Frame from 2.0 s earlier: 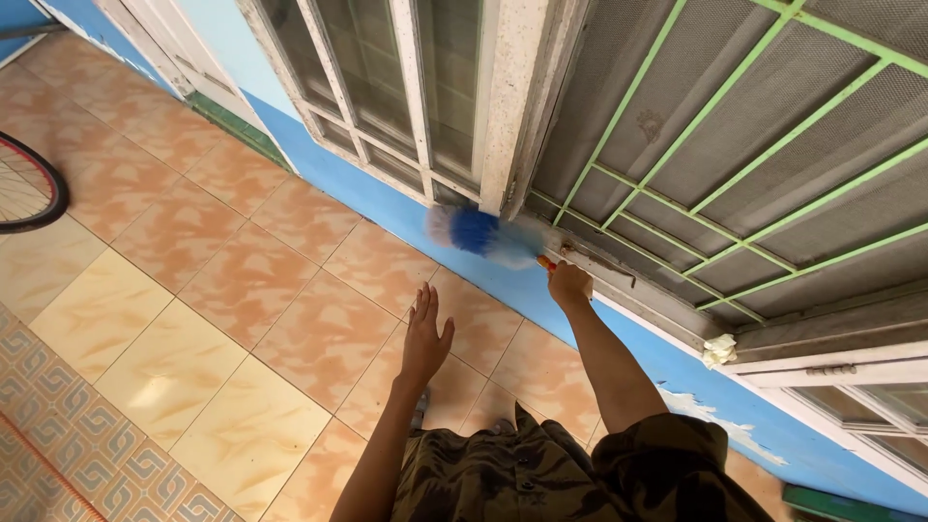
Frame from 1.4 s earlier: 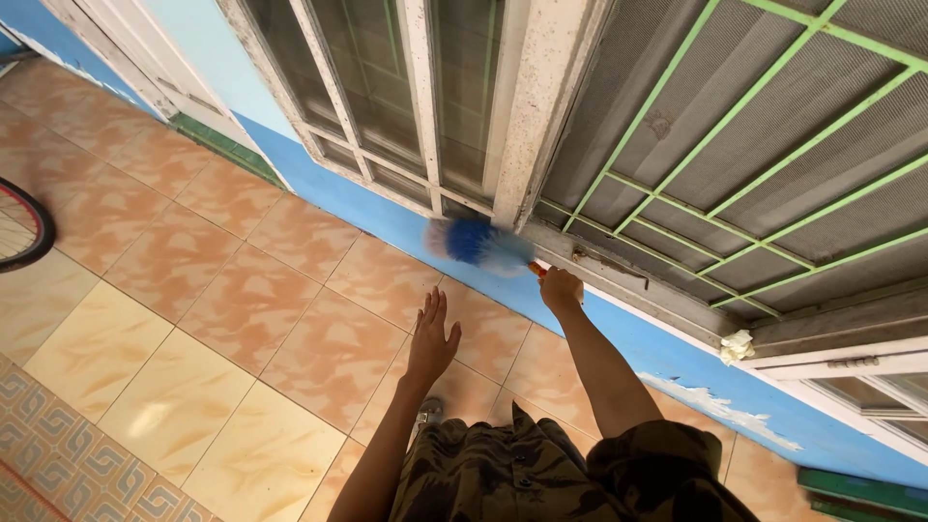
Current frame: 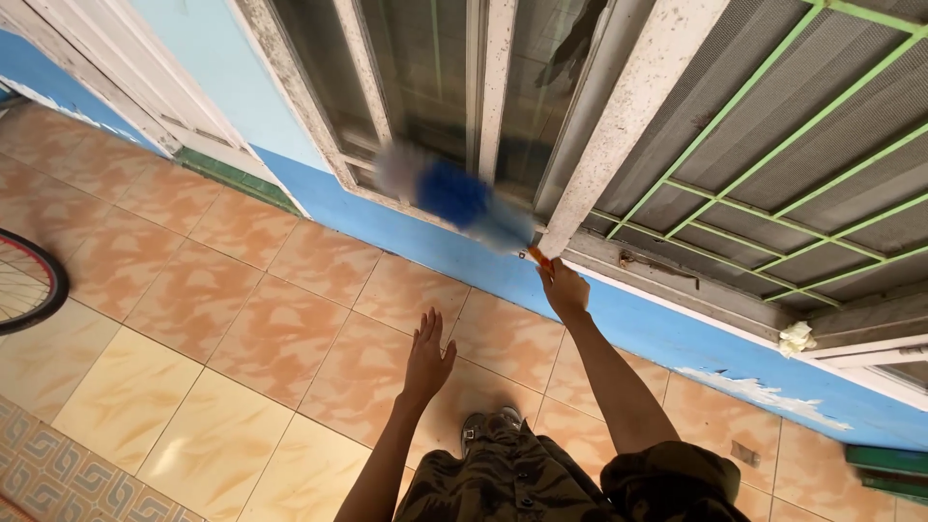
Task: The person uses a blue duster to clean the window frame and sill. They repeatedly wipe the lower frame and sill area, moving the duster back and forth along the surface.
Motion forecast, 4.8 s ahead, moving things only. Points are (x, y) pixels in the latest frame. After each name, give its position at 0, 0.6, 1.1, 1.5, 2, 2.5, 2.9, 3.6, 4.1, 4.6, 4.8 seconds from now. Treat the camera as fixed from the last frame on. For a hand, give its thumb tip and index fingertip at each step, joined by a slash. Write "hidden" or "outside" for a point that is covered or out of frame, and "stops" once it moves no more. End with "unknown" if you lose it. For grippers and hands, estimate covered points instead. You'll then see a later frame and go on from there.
blue feather duster with orange handle: (467, 203) (481, 249) (450, 217) (432, 224) (391, 147) (379, 179) (413, 4) (375, 162) (378, 19) (382, 180) (294, 50)
left hand: (454, 345)/(441, 314) (459, 346)/(445, 315) (461, 346)/(446, 317) (430, 323)/(417, 294) (375, 290)/(367, 263) (344, 296)/(338, 267) (347, 292)/(342, 262) (346, 304)/(339, 274) (354, 307)/(343, 277) (347, 325)/(337, 297) (341, 301)/(331, 272)
right hand: (539, 269)/(552, 272) (537, 282)/(552, 282) (525, 268)/(538, 266) (499, 251)/(515, 253) (468, 221)/(483, 221) (449, 219)/(464, 222) (428, 89)/(445, 93) (443, 192)/(464, 203) (417, 103)/(434, 99) (440, 197)/(458, 207) (402, 105)/(421, 110)

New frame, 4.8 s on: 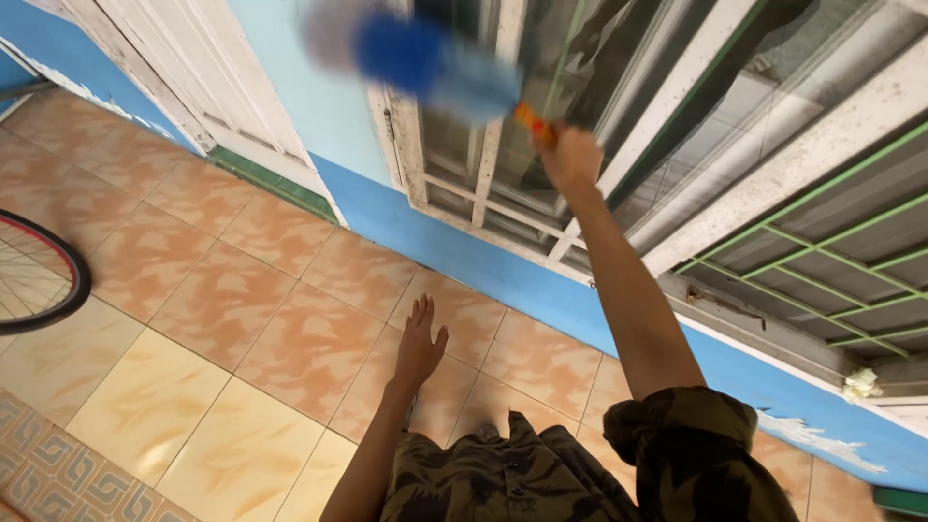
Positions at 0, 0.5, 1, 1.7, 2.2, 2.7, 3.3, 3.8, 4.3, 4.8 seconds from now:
blue feather duster with orange handle: (432, 73) (425, 65) (441, 200) (425, 171) (436, 200) (439, 222) (446, 239) outside (435, 192) (436, 216)
left hand: (445, 330)/(432, 298) (427, 301)/(418, 271) (395, 293)/(390, 266) (366, 301)/(365, 273) (365, 306)/(365, 279) (373, 309)/(374, 282) (374, 322)/(371, 293) (378, 298)/(376, 269) (373, 316)/(373, 287) (378, 319)/(379, 291)
right hand: (536, 136)/(550, 141) (514, 150)/(530, 161) (501, 229)/(516, 238) (480, 240)/(493, 252) (476, 272)/(490, 280) (475, 282)/(489, 290) (483, 274)/(496, 282) (500, 74)/(517, 88) (487, 255)/(499, 265) (480, 281)/(494, 287)

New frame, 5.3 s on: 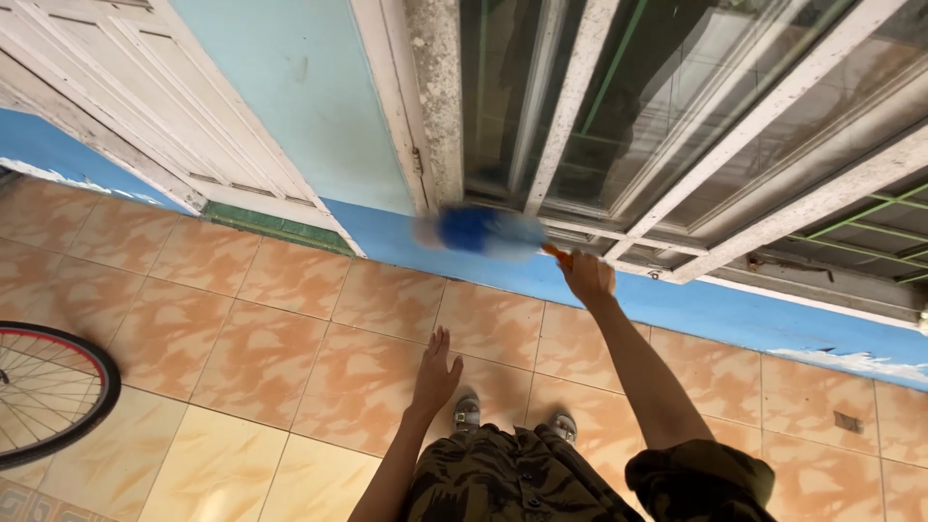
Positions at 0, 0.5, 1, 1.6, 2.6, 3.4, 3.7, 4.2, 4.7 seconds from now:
blue feather duster with orange handle: (490, 233) (498, 159) (516, 217) (518, 237) (514, 247) (533, 254) (520, 189) (558, 122) (572, 222)
left hand: (461, 356)/(448, 327) (504, 341)/(488, 312) (520, 359)/(500, 331) (548, 375)/(525, 350) (507, 348)/(487, 323) (519, 350)/(501, 324) (532, 358)/(514, 332) (570, 355)/(551, 327) (575, 362)/(557, 335)
right hand: (558, 261)/(573, 262) (590, 227)/(602, 232) (595, 260)/(606, 257) (586, 262)/(598, 265) (577, 274)/(588, 272) (591, 277)/(600, 276) (621, 220)/(631, 225) (653, 209)/(660, 208) (658, 242)/(666, 245)

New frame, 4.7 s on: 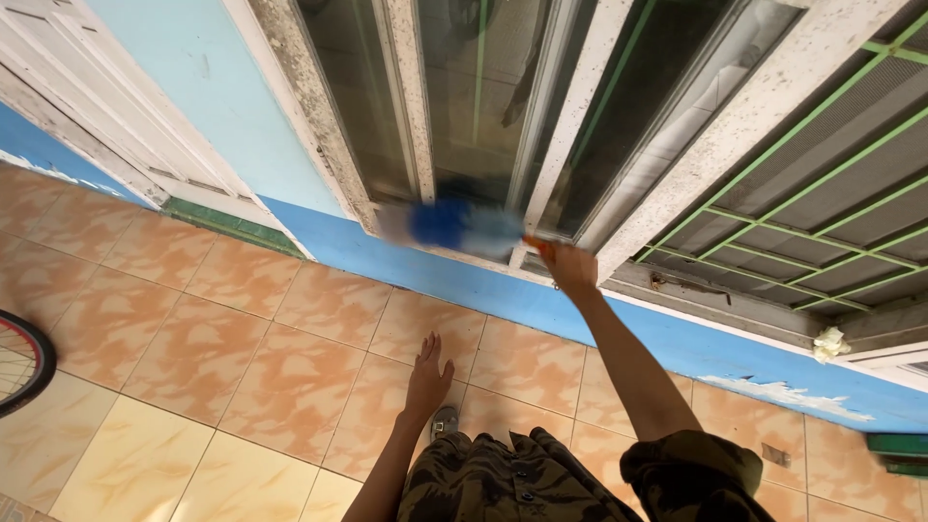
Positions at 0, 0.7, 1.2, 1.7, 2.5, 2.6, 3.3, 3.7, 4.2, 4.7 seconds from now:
blue feather duster with orange handle: (464, 228) (503, 272) (472, 64) (507, 241) (629, 81) (575, 92) (550, 132) (562, 211) (775, 102) (700, 102)
left hand: (453, 362)/(442, 335) (462, 366)/(450, 338) (484, 355)/(472, 325) (504, 350)/(490, 317) (518, 362)/(503, 327) (520, 359)/(504, 324) (499, 374)/(487, 338) (480, 386)/(470, 350) (481, 382)/(471, 343) (486, 381)/(478, 342)
right hand: (539, 250)/(553, 256) (563, 291)/(574, 290) (593, 171)/(608, 164) (592, 267)/(601, 262) (673, 186)/(688, 184) (662, 205)/(677, 204) (676, 221)/(695, 218) (663, 276)/(677, 271) (774, 159)/(797, 171) (678, 237)/(690, 248)

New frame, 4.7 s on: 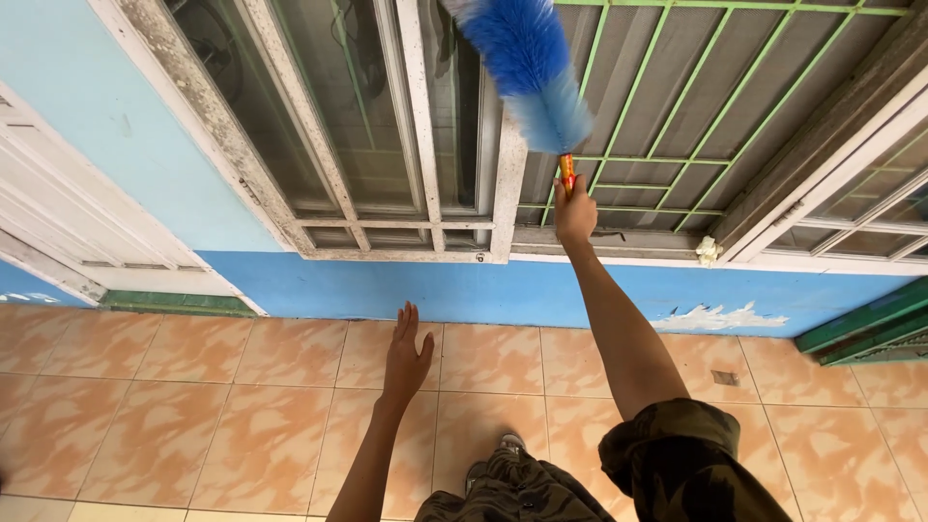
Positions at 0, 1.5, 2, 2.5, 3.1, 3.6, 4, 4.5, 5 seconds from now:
blue feather duster with orange handle: (534, 70) hidden outside hidden hidden hidden hidden (293, 195) (263, 120)
left hand: (431, 334)/(417, 304) (493, 196)/(478, 165) (461, 193)/(445, 163) (360, 215)/(345, 184) (282, 221)/(262, 188) (247, 231)/(224, 200) (247, 248)/(228, 221) (268, 280)/(253, 256) (279, 306)/(265, 283)
right hand: (555, 176)/(568, 184) outside outside outside outside unknown

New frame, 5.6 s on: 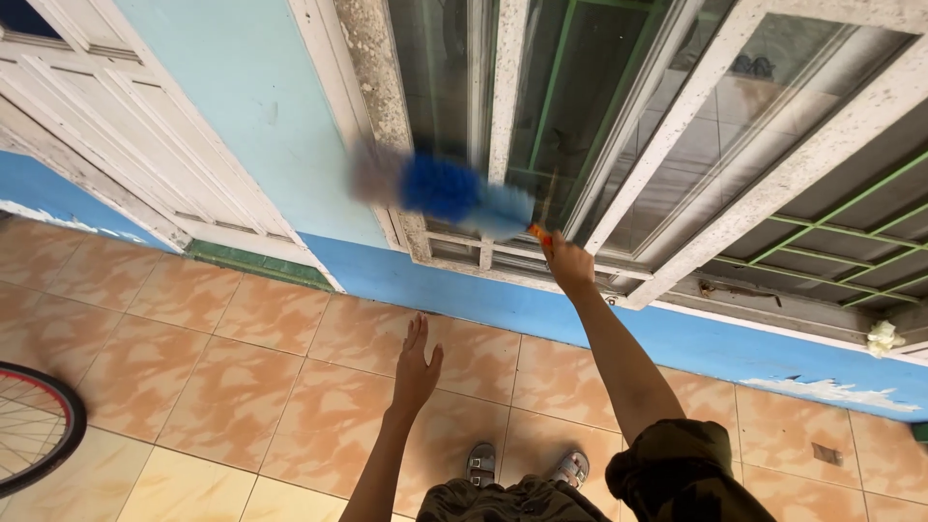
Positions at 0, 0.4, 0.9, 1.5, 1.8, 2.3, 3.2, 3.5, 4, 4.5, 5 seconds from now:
blue feather duster with orange handle: (457, 196) (453, 264) (444, 276) (462, 282) (484, 292) (470, 227) (514, 279) (524, 283) (537, 207) (559, 298) (561, 297)
left hand: (439, 346)/(426, 315) (443, 357)/(430, 328) (442, 379)/(430, 352) (461, 372)/(449, 345) (462, 376)/(449, 349) (489, 379)/(475, 351) (529, 389)/(512, 360) (543, 392)/(524, 363) (577, 412)/(556, 383) (574, 413)/(553, 384) (565, 400)/(548, 370)
right hand: (541, 244)/(555, 242) (519, 294)/(534, 293) (506, 311)/(521, 314) (521, 323)/(534, 324) (536, 323)/(550, 322) (558, 289)/(568, 286) (587, 315)/(597, 311) (594, 302)/(604, 300) (627, 283)/(636, 280) (629, 323)/(639, 318) (636, 326)/(643, 319)

